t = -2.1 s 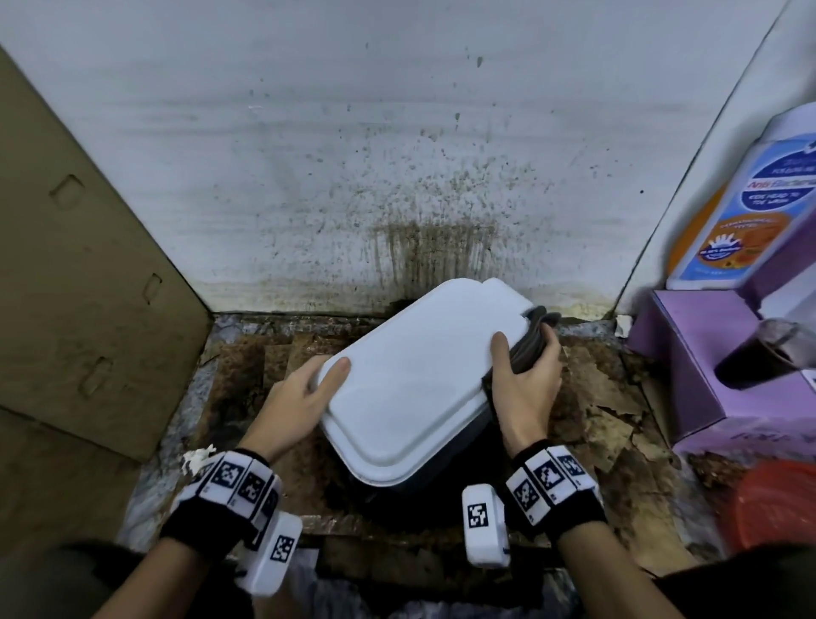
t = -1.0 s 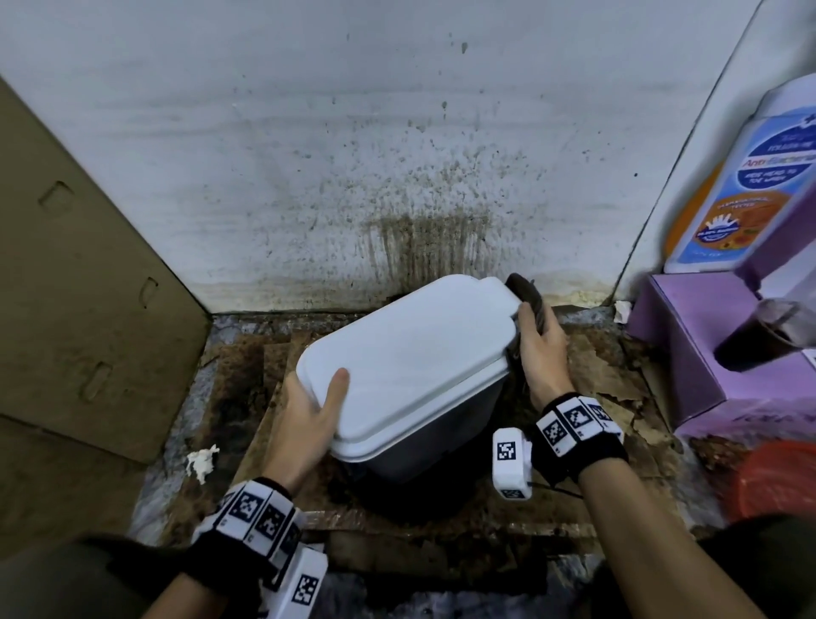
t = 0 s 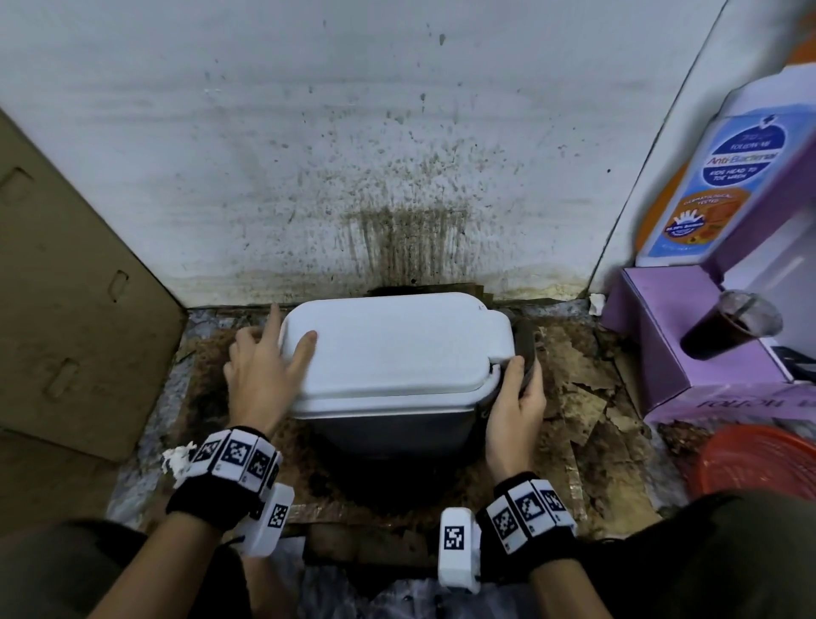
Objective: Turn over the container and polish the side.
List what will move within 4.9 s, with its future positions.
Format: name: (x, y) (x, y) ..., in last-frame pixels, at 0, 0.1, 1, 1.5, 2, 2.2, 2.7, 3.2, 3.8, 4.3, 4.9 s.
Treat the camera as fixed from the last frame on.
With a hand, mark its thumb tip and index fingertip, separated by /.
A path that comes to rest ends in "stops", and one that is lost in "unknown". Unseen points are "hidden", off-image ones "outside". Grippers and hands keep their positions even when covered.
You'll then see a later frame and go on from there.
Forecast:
grey bin with white lid: (398, 370) (394, 368) (311, 365) (316, 359) stops
dark folded polishing cloth: (524, 348) (516, 345) (407, 339) (356, 326) (332, 322) (333, 323) (354, 333) (394, 349) (395, 345) (369, 331) (421, 365)
left hand: (310, 334)/(275, 308) (318, 332)/(296, 301) (345, 294)/(304, 275) (314, 293)/(283, 273) (279, 285)/(255, 272) (280, 286)/(255, 272) (272, 284)/(251, 272) (273, 288)/(254, 272) (280, 290)/(260, 273) (280, 287)/(258, 270) (281, 282)/(260, 273)
right hand: (522, 358)/(523, 340) (516, 356)/(516, 337) (418, 325)/(409, 305) (363, 330)/(365, 303) (334, 337)/(343, 302) (334, 340)/(344, 304) (354, 353)/(363, 319) (387, 363)/(399, 338) (392, 365)/(400, 337) (362, 355)/(372, 325) (418, 376)/(426, 354)

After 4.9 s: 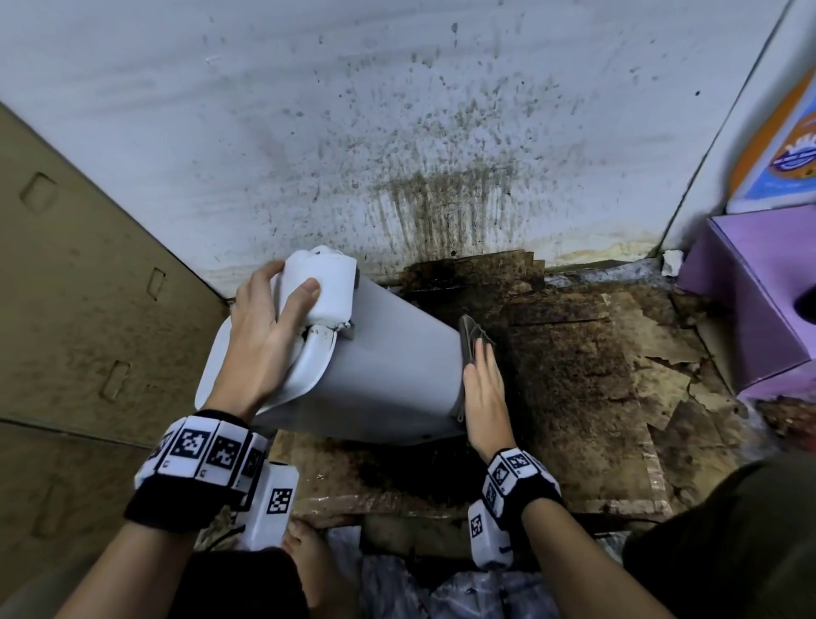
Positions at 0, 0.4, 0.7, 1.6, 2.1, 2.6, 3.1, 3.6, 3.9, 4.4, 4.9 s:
dark folded polishing cloth: (471, 351) (417, 322) (377, 307) (380, 301) (451, 336) (401, 310) (435, 325) (439, 328) (382, 308) (472, 348) (386, 304)
left hand: (305, 274)/(284, 264) (300, 279)/(281, 263) (299, 280)/(279, 261) (301, 279)/(282, 263) (296, 280)/(279, 261) (310, 271)/(291, 267) (305, 276)/(286, 263) (303, 279)/(287, 268) (303, 289)/(286, 265) (309, 288)/(291, 264) (317, 288)/(294, 262)
right hand: (468, 364)/(476, 338) (416, 338)/(422, 307) (381, 337)/(385, 294) (371, 334)/(381, 292) (447, 356)/(453, 328) (395, 335)/(399, 302) (434, 350)/(436, 321) (434, 352)/(437, 329) (379, 345)/(385, 301) (469, 364)/(472, 347) (382, 338)/(386, 296)

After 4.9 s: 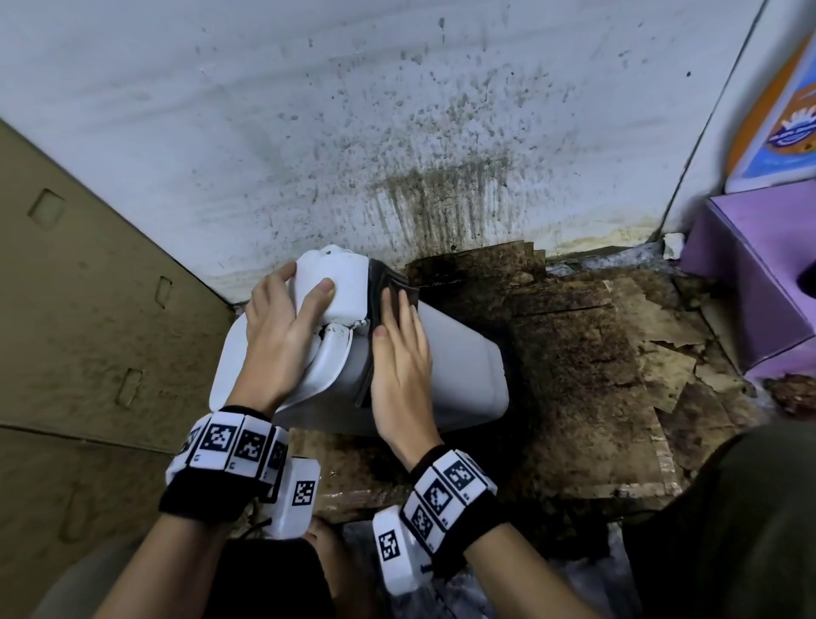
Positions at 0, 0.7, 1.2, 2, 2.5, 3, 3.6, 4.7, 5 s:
grey bin with white lid: (360, 350) (354, 350) (353, 352) (355, 348) (353, 351) (358, 352) (359, 356) (448, 359) (442, 358)
dark folded polishing cloth: (388, 299) (474, 339) (385, 302) (460, 331) (412, 310) (457, 329) (471, 312) (582, 276) (571, 244)
left hand: (319, 285)/(296, 263) (306, 285)/(291, 265) (305, 287)/(288, 265) (309, 283)/(292, 262) (304, 285)/(289, 265) (320, 288)/(300, 264) (402, 285)/(353, 264) (353, 332)/(319, 309) (350, 332)/(318, 307)
right hand: (385, 332)/(387, 291) (473, 353)/(480, 330) (379, 337)/(386, 296) (454, 351)/(465, 327) (414, 343)/(419, 306) (449, 348)/(458, 324) (485, 303)/(470, 289) (603, 285)/(588, 273) (587, 264)/(579, 240)

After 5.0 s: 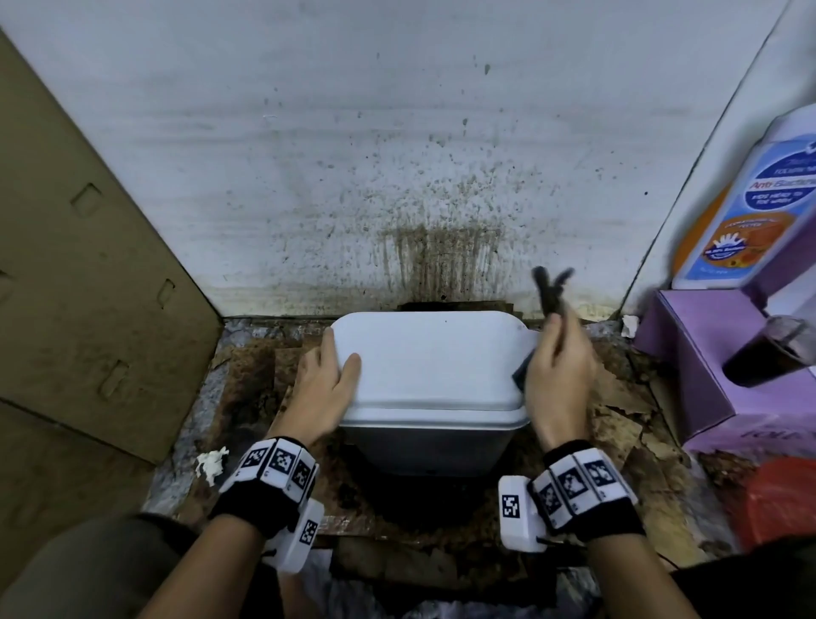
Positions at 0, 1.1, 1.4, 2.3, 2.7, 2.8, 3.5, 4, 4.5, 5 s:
grey bin with white lid: (431, 385) (430, 387) (434, 384) (443, 399) (438, 400) (438, 400) (445, 403) (439, 404) (435, 403) (431, 405)
dark folded polishing cloth: (548, 304) (534, 328) (540, 328) (566, 378) (543, 370) (541, 364) (523, 399) (509, 373) (505, 381) (501, 384)
left hand: (357, 350)/(328, 325) (353, 355)/(329, 332) (358, 349)/(330, 325) (361, 327)/(328, 331) (404, 372)/(391, 382) (407, 370)/(389, 384) (407, 348)/(402, 351) (411, 372)/(396, 396) (403, 364)/(395, 378) (397, 370)/(379, 341)
right hand: (559, 320)/(554, 302) (531, 345)/(545, 320) (550, 333)/(547, 327) (583, 381)/(558, 378) (548, 347)/(522, 354) (546, 350)/(521, 352) (540, 413)/(527, 392) (519, 384)/(507, 364) (503, 400)/(507, 377) (502, 391)/(492, 374)

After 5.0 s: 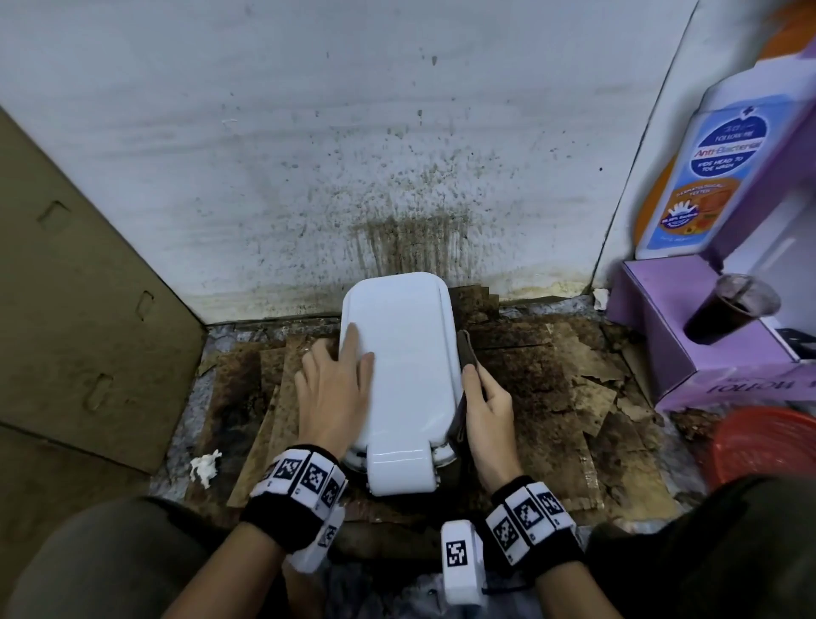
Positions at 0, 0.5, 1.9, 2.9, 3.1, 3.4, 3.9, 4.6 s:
grey bin with white lid: (402, 383) (359, 383) (349, 380) (352, 381) (352, 382) (350, 382) (354, 379) (357, 377)
dark folded polishing cloth: (465, 357) (426, 389) (400, 392) (414, 400) (359, 364) (364, 369) (429, 412) (383, 377)
left hand: (368, 353)/(350, 328) (375, 363)/(351, 322) (300, 376)/(291, 338) (306, 376)/(295, 340) (306, 374)/(297, 339) (304, 375)/(295, 339) (312, 374)/(301, 338) (317, 375)/(306, 336)
right hand: (465, 363)/(458, 349) (439, 369)/(420, 359) (389, 405)/(400, 384) (405, 414)/(418, 394) (350, 387)/(360, 355) (361, 399)/(365, 365) (420, 425)/(433, 407) (381, 409)/(384, 377)

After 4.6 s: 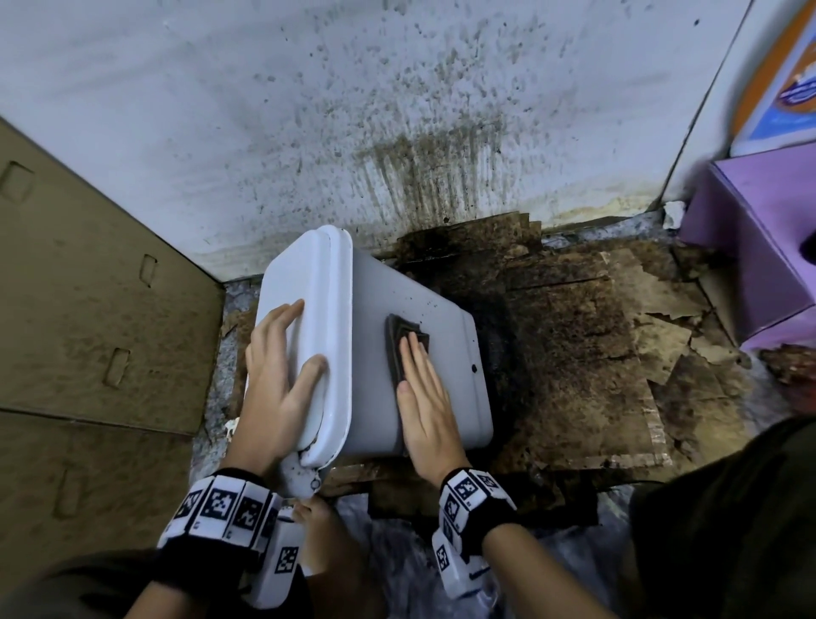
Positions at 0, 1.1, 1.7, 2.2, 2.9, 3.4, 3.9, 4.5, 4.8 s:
dark folded polishing cloth: (404, 343) (373, 283) (461, 328) (385, 295) (459, 331) (378, 310) (468, 372) (373, 340) (449, 363)
right hand: (405, 382)/(406, 342) (365, 314)/(371, 272) (452, 338)/(464, 319) (376, 322)/(383, 287) (454, 341)/(464, 324) (368, 345)/(375, 306) (459, 389)/(471, 365) (369, 387)/(371, 339) (443, 393)/(449, 360)

